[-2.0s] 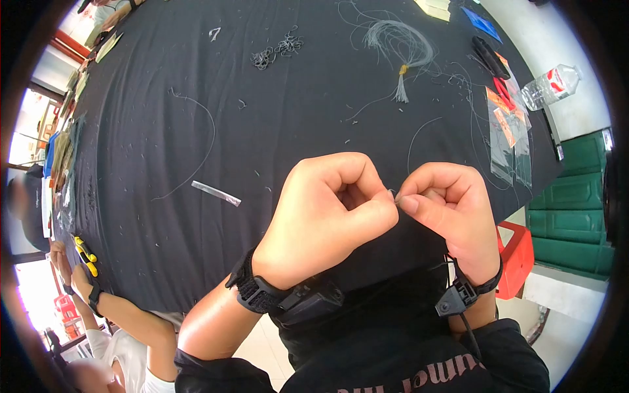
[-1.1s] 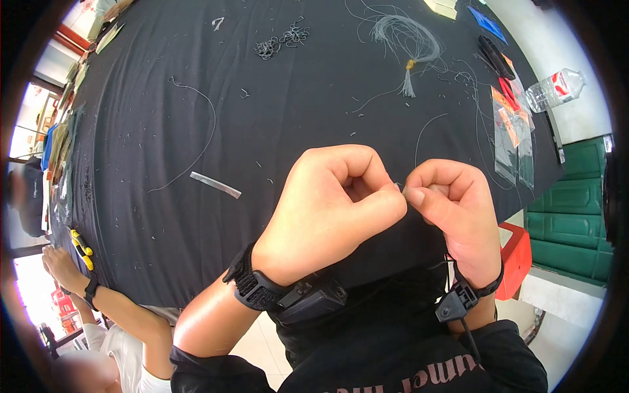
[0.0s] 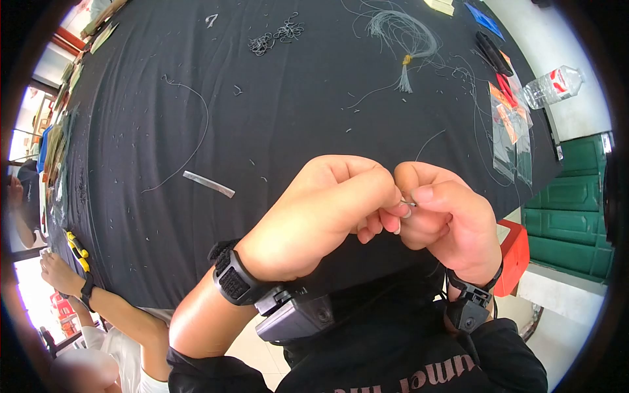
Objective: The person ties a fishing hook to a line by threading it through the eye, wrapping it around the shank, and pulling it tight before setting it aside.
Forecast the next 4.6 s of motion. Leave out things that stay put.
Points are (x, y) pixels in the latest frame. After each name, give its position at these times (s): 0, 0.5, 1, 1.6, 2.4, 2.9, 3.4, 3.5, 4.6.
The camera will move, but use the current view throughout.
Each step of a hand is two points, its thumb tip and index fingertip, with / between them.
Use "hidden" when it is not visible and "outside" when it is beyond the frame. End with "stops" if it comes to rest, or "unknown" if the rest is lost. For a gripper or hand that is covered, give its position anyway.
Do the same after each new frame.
small dark fishing hook: (408, 203) (403, 190) (394, 189) (401, 176) (420, 171) (411, 184) hidden hidden hidden
thin grey fishing line strand: (419, 154) (404, 160) (408, 149) (420, 197) (418, 137) (421, 136) (281, 149) (249, 155) (212, 149)
left hand: (391, 186)/(390, 209) (387, 175)/(387, 198) (384, 175)/(384, 198) (388, 175)/(386, 191) (403, 175)/(401, 163) (388, 166)/(392, 170) (102, 116)/(108, 117) (116, 158)/(117, 159) (415, 57)/(408, 51)
right hand: (419, 186)/(422, 204) (414, 204)/(410, 167) (402, 202)/(415, 181) (412, 171)/(410, 174) (433, 168)/(398, 175) (423, 178)/(403, 188) (471, 242)/(461, 226) (482, 223)/(472, 209) (446, 45)/(448, 43)

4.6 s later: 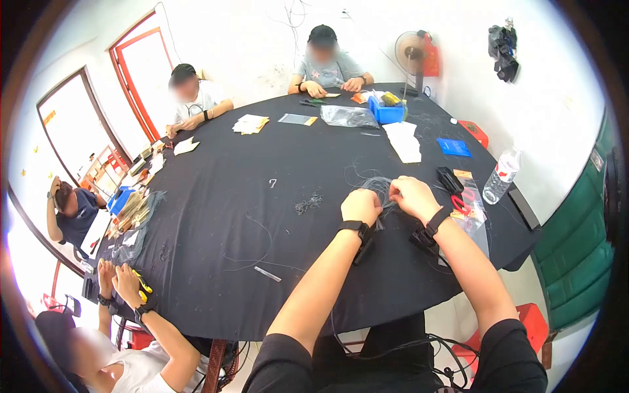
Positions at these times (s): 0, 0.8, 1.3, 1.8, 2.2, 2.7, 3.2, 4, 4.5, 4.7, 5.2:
thin grey fishing line strand: hidden (369, 218) (321, 277) (303, 310) (311, 322) (307, 319) (301, 319) (308, 320) stops
small dark fishing hook: hidden hidden hidden hidden hidden (317, 191) (317, 207) (325, 227) (328, 232) stops
left hand: (379, 210)/(375, 207) (363, 190)/(377, 193) (294, 208)/(311, 204) (284, 215)/(300, 215) (296, 216)/(307, 230) (305, 216)/(320, 217) (302, 218)/(319, 224) (321, 228)/(331, 242) (321, 232)/(323, 247) stops
right hand: (395, 197)/(396, 195) (371, 205)/(371, 204) (355, 333)/(352, 325) (354, 350)/(350, 347) (319, 199)/(322, 191) (317, 188)/(319, 187) (322, 204)/(319, 204) (331, 225)/(326, 227) (332, 225)/(329, 230) (332, 226)/(331, 235) (329, 233)/(329, 234)

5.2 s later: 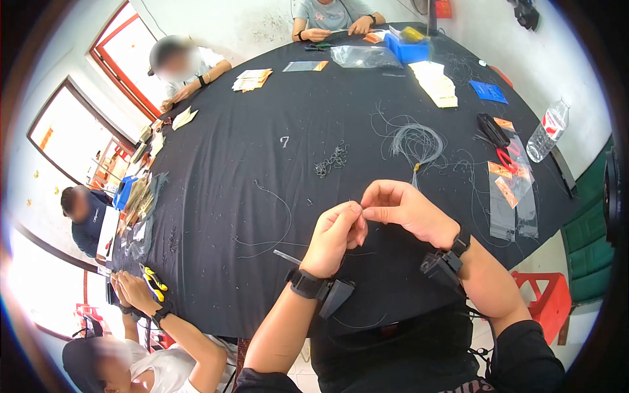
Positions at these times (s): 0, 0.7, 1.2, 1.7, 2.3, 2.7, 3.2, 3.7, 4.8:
left hand: (355, 205)/(358, 227) (345, 200)/(363, 226) (360, 216)/(374, 233) (359, 206)/(370, 213) (360, 206)/(365, 210) stops
right hand: (366, 209)/(365, 209) (367, 211)/(366, 210) (365, 209)/(362, 209) (367, 206)/(368, 206) (368, 202)/(368, 202) (368, 202)/(369, 203) (370, 200)/(374, 204) (376, 191)/(376, 191) (370, 205)/(375, 205)

